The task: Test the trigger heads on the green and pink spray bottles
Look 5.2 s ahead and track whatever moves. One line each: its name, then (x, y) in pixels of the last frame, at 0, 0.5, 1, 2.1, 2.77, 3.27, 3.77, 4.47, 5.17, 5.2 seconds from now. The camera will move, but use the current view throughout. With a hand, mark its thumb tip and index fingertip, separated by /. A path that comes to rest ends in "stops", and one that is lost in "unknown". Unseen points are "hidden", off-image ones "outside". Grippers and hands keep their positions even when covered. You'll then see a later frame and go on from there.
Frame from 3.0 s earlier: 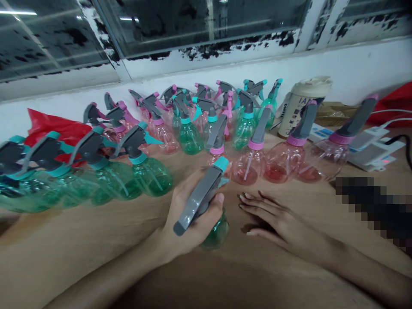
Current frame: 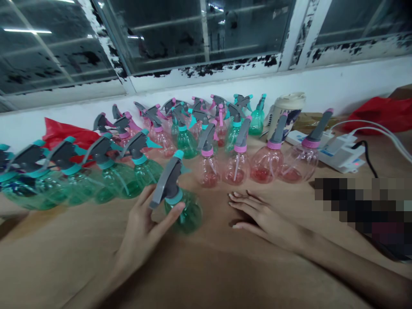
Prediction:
green spray bottle: (179, 201) (177, 175) (177, 163) (174, 162) stops
pink spray bottle: (208, 158) (208, 158) (208, 158) (209, 166) (211, 221) (209, 218) (205, 209) (199, 196) stops
left hand: (180, 203)/(177, 190) (179, 177)/(176, 170) (179, 166)/(176, 150) (167, 184)/(167, 163) (233, 215)/(223, 172) (217, 204)/(224, 187) unknown
right hand: (237, 227)/(228, 205) (223, 201)/(224, 191) (205, 171)/(221, 146) (199, 177)/(217, 165) (198, 258)/(216, 213) (212, 262)/(211, 203) (248, 214)/(242, 204) (241, 205)/(243, 204) stops

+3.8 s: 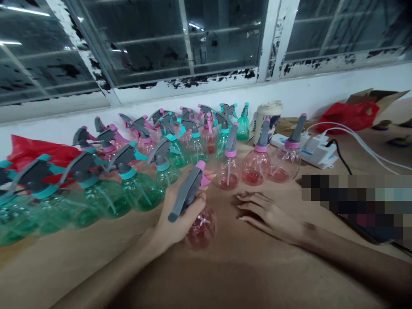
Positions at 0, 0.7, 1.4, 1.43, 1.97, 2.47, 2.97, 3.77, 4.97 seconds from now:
pink spray bottle: (202, 219) (196, 206) (196, 201) (196, 202) (195, 204) stops
right hand: (245, 219)/(238, 210) (238, 211)/(239, 209) (236, 210)/(240, 209) (237, 210)/(240, 209) (239, 213)/(241, 208) (241, 216)/(239, 210) (243, 211)/(239, 209) (243, 214)/(235, 208) (242, 216)/(235, 203)

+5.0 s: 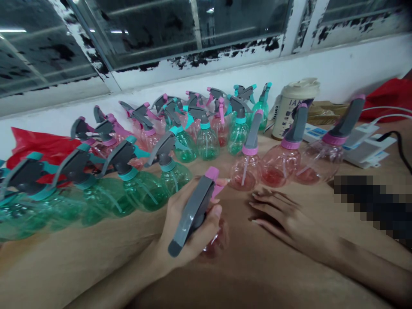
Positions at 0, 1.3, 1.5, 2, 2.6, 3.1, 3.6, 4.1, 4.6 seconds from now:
left hand: (218, 209)/(228, 189) (216, 205)/(225, 195) (216, 206)/(229, 188) (215, 204)/(224, 197) (217, 203)/(220, 203) (217, 202)/(227, 185) (224, 209)/(228, 184) (219, 206)/(221, 198) (220, 204)/(223, 187)

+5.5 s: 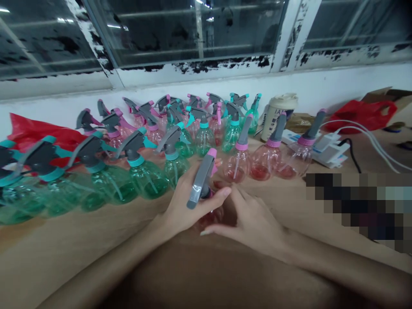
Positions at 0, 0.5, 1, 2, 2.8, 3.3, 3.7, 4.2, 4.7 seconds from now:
pink spray bottle: (207, 196) (214, 186) (210, 165) (206, 153) stops
pink spray bottle: (239, 153) (239, 153) (239, 153) (240, 153) (238, 153) (246, 176) (229, 209) (220, 201) (223, 191)
left hand: (228, 189)/(222, 163) (198, 206)/(193, 178) (177, 217)/(184, 218) (203, 211)/(210, 215) (223, 209)/(219, 196) (244, 189)/(231, 162) (251, 197)/(249, 172) (225, 188)/(232, 182) (228, 182)/(234, 184)
right hand: (207, 231)/(216, 197) (206, 212)/(220, 189) (203, 181)/(216, 164) (237, 177)/(243, 156) (235, 166)/(246, 150) (244, 197)/(255, 179) (232, 249)/(237, 204) (247, 213)/(242, 200) (247, 203)/(249, 201)

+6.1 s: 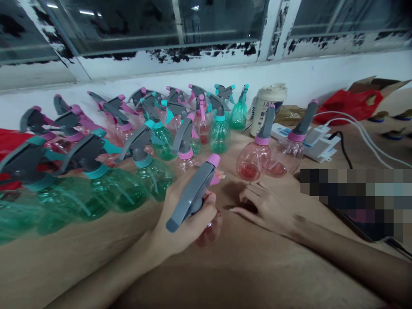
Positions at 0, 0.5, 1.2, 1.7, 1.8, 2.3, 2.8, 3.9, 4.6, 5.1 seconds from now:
left hand: (210, 195)/(216, 196) (209, 195)/(215, 192) (208, 194)/(219, 180) (207, 196)/(218, 189) (205, 201)/(212, 200) (205, 199)/(208, 205) (207, 199)/(220, 187) (210, 196)/(214, 193) unknown
right hand: (236, 209)/(243, 205) (242, 205)/(242, 207) (241, 203)/(240, 205) (243, 202)/(240, 204) (243, 201)/(241, 204) (242, 202)/(245, 205) (245, 203)/(242, 201) (243, 203)/(239, 201) (242, 204)/(239, 201) (237, 214)/(229, 193)

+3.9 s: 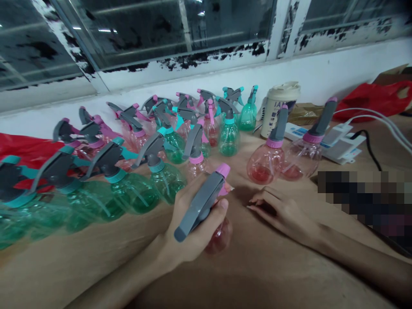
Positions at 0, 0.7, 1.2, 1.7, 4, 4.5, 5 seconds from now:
right hand: (255, 207)/(252, 205) (255, 208)/(252, 204) (249, 218)/(240, 197) (250, 222)/(241, 198) (252, 221)/(241, 195) (252, 221)/(240, 195) (248, 233)/(238, 200)

